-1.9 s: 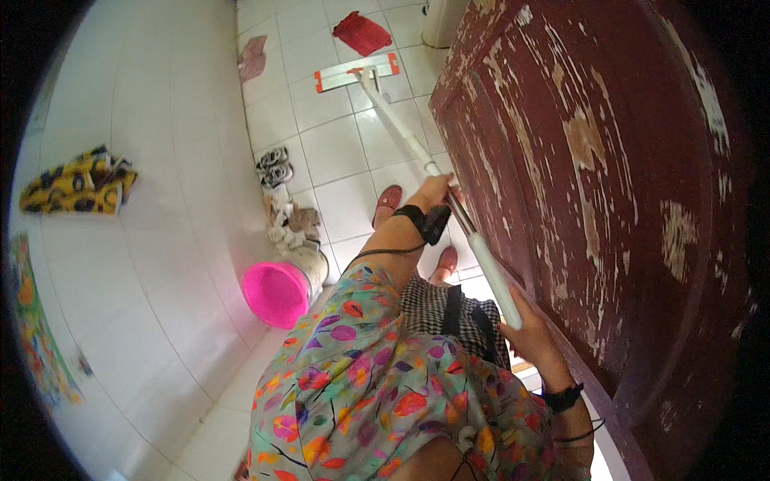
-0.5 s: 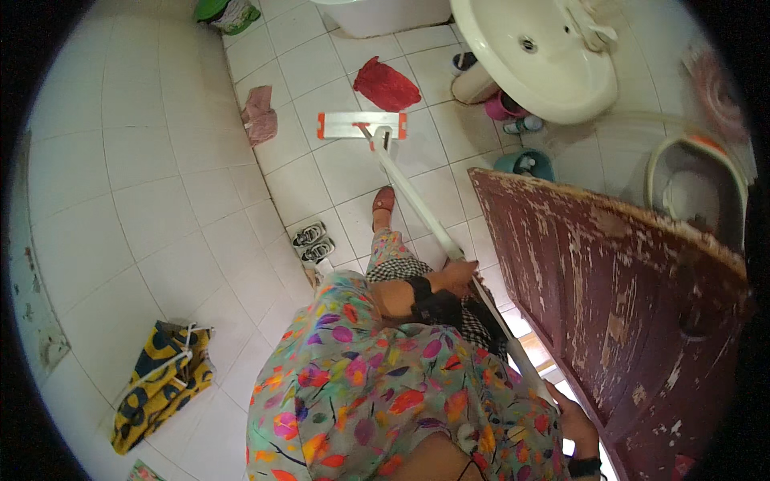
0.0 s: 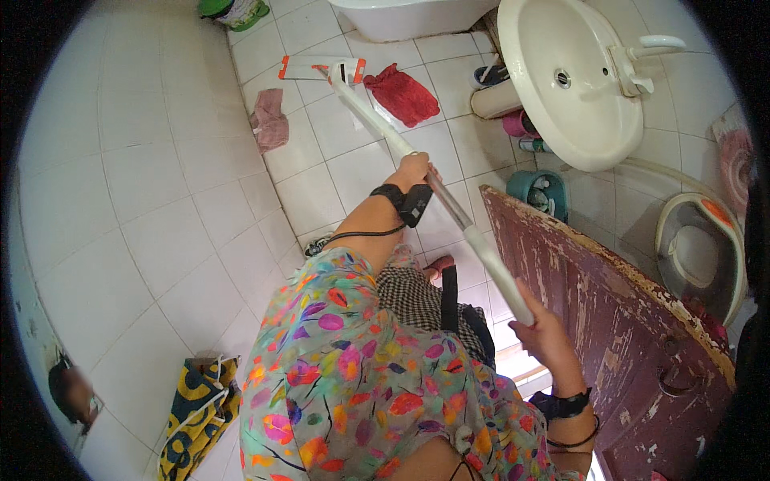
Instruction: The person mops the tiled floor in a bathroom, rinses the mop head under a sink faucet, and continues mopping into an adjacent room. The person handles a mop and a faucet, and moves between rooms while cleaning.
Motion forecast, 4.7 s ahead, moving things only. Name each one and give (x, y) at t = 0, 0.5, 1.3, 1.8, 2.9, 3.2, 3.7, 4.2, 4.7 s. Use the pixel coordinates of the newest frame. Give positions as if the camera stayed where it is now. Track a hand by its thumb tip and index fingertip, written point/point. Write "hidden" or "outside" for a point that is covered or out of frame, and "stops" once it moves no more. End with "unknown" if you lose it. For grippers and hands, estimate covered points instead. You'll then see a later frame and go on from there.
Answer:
flat mop with white handle: (397, 144) (459, 224) (506, 131) (481, 3) outside outside outside outside (246, 20)
red cloth: (402, 96) (440, 144) (434, 162) stops
left hand: (429, 157)/(429, 163) (501, 307)/(494, 303) (524, 172)/(525, 176) (537, 68)/(537, 71) (502, 11)/(496, 12) (475, 2)/(471, 3) outside (314, 6)/(318, 14) (303, 23)/(299, 28)
right hand: (512, 328)/(520, 283) (525, 445)/(543, 411) (592, 382)/(615, 323) unknown

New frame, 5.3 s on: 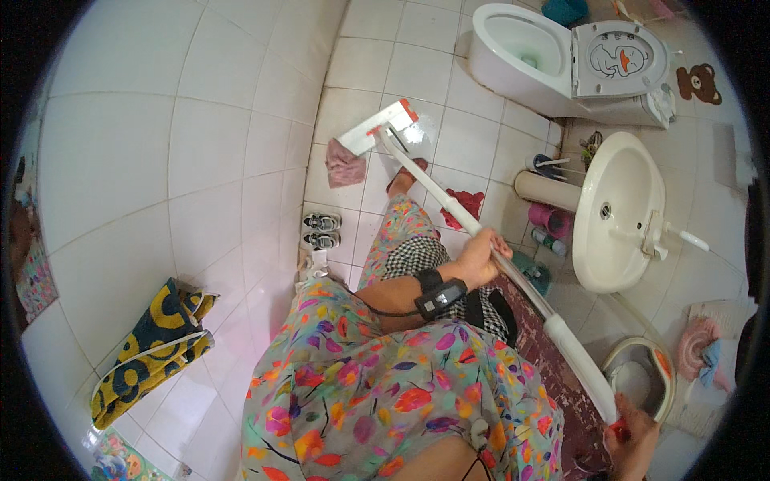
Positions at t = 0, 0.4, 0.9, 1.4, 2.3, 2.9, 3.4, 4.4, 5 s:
flat mop with white handle: (462, 216) (455, 198) (425, 52) (465, 149) (485, 147) (500, 6) outside outside outside
left hand: (495, 231)/(491, 238) (486, 224)/(481, 231) (445, 89)/(446, 91) (486, 186)/(484, 193) (502, 192)/(501, 198) (502, 56)/(500, 52) (540, 29)/(539, 30) (460, 29)/(452, 29) outside
right hand: (612, 429)/(622, 416) (554, 419)/(565, 392) (524, 243)/(512, 224) (556, 403)/(576, 340) (549, 415)/(556, 372) (588, 124)/(590, 99) (638, 33)/(635, 41) outside unknown

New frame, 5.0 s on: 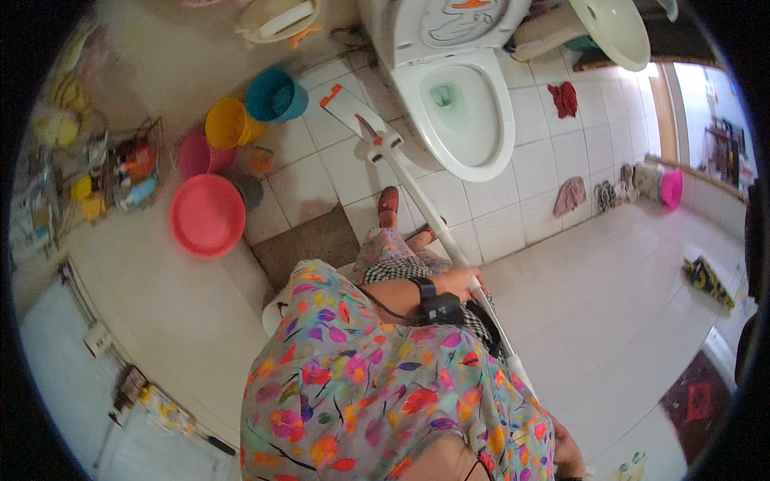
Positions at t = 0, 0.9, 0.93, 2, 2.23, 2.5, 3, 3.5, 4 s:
flat mop with white handle: (450, 245) (480, 291) (485, 298) (594, 250) (618, 210) (613, 168) (591, 285) (631, 198) (562, 288)
red cloth: (563, 99) (563, 99) (563, 99) (563, 99) (563, 99) (563, 99) (563, 99) (667, 146) (616, 134)
left hand: (483, 275)/(481, 276) (480, 328)/(480, 326) (486, 339)/(487, 337) (585, 271)/(581, 275) (604, 231)/(599, 236) (589, 187)/(586, 190) (585, 323)/(583, 320) (599, 218)/(591, 216) (517, 311)/(522, 306)
right hand: (534, 443)/(537, 417) (515, 468)/(523, 445) (518, 474)/(529, 451) (604, 437)/(620, 401) (658, 402)/(661, 363) (663, 350)/(657, 316) outside/(593, 460) (643, 339)/(626, 324) (527, 458)/(511, 443)

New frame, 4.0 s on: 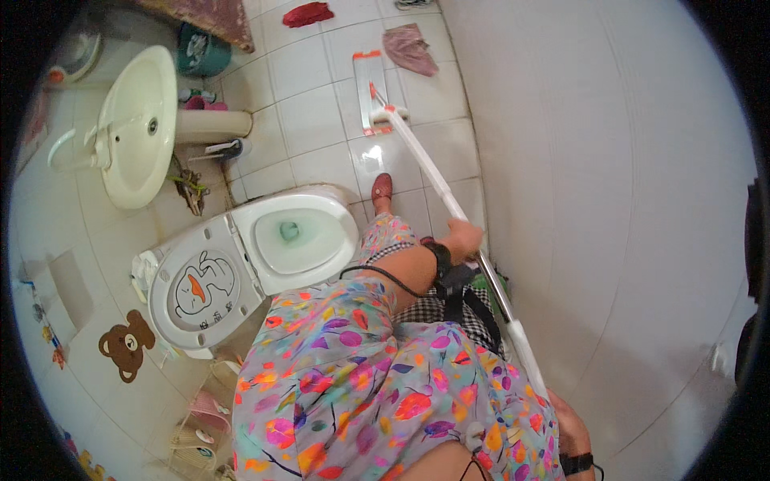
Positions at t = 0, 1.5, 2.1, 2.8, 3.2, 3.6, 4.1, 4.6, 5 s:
flat mop with white handle: (454, 207) (435, 105) (477, 237) (456, 183) (384, 128) (387, 134) (429, 78) (460, 82) (437, 142)
left hand: (467, 251)/(468, 237) (449, 121)/(452, 129) (501, 253)/(503, 258) (484, 200)/(489, 214) (424, 157)/(420, 156) (376, 110)/(379, 121) (488, 139)/(490, 146) (316, 69)/(316, 64) outside
right hand: (541, 405)/(539, 383) (600, 284)/(591, 233) (607, 401)/(609, 368) (643, 382)/(645, 335) (597, 309)/(591, 270) (551, 314)/(550, 281) (486, 109)/(492, 83) (494, 169)/(496, 148) (496, 289)/(509, 248)

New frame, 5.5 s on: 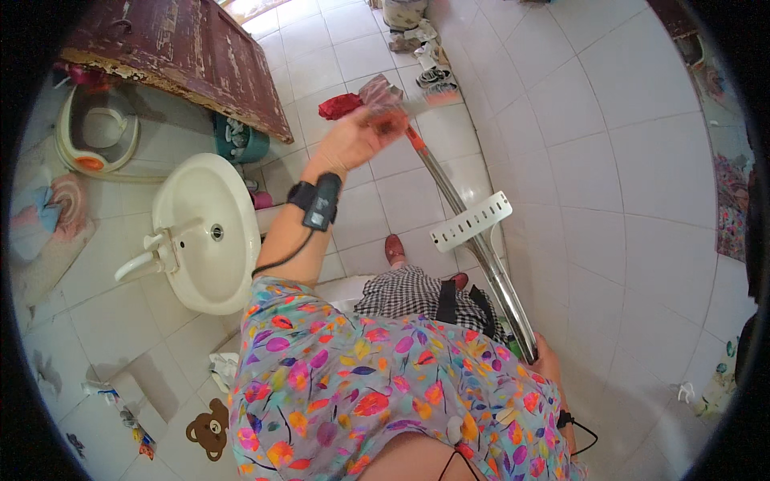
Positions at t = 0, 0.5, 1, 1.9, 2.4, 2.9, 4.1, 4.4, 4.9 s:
flat mop with white handle: (484, 250) (479, 231) (491, 226) (490, 227) (420, 238) (381, 203) (306, 136) (301, 130) (301, 115)
white faucet lever: (155, 240) (155, 240) (155, 240) (155, 240) (155, 240) (160, 223) (173, 282) stops
left hand: (378, 107)/(390, 108) (443, 158)/(433, 128) (441, 143)/(412, 103) (244, 228)/(240, 227) (192, 222)/(200, 215) (189, 215)/(198, 207) (229, 262)/(235, 255) (239, 245)/(244, 244) (192, 246)/(180, 239)
right hand: (521, 361)/(532, 333) (485, 315)/(489, 294) (490, 295)/(498, 278) (528, 317)/(531, 296) (491, 317)/(496, 292) (493, 242)/(492, 209) (354, 80)/(334, 63) (346, 69)/(327, 56) (343, 52)/(323, 42)

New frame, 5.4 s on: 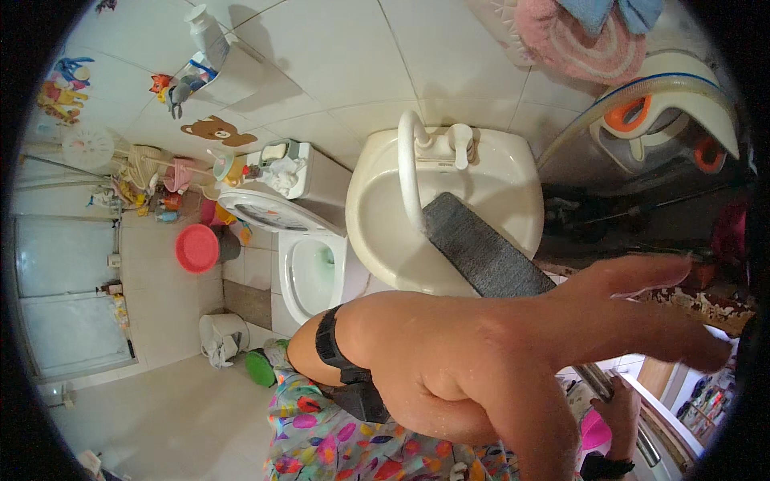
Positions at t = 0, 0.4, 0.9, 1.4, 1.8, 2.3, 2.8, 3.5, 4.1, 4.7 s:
flat mop with white handle: (517, 274) (520, 283) (515, 281) (565, 342) (556, 349) (564, 357) (568, 358) (562, 362) (563, 351) (560, 353)
left hand: (523, 456)/(506, 467) (545, 417)/(531, 434) (561, 401)/(561, 411) (513, 249)/(514, 249) (433, 218)/(435, 216) (442, 235)/(431, 217) (458, 236)/(452, 217) (439, 242)/(435, 231) (481, 225)/(477, 219) (453, 153)/(466, 155)
right hand: (593, 405)/(610, 387) (598, 406)/(613, 388) (594, 403)/(608, 392) (598, 395)/(609, 378) (592, 403)/(603, 385) (595, 411)/(605, 395) (601, 415)/(611, 397) (590, 423)/(607, 399) (588, 417)/(606, 398) (585, 413)/(601, 394)

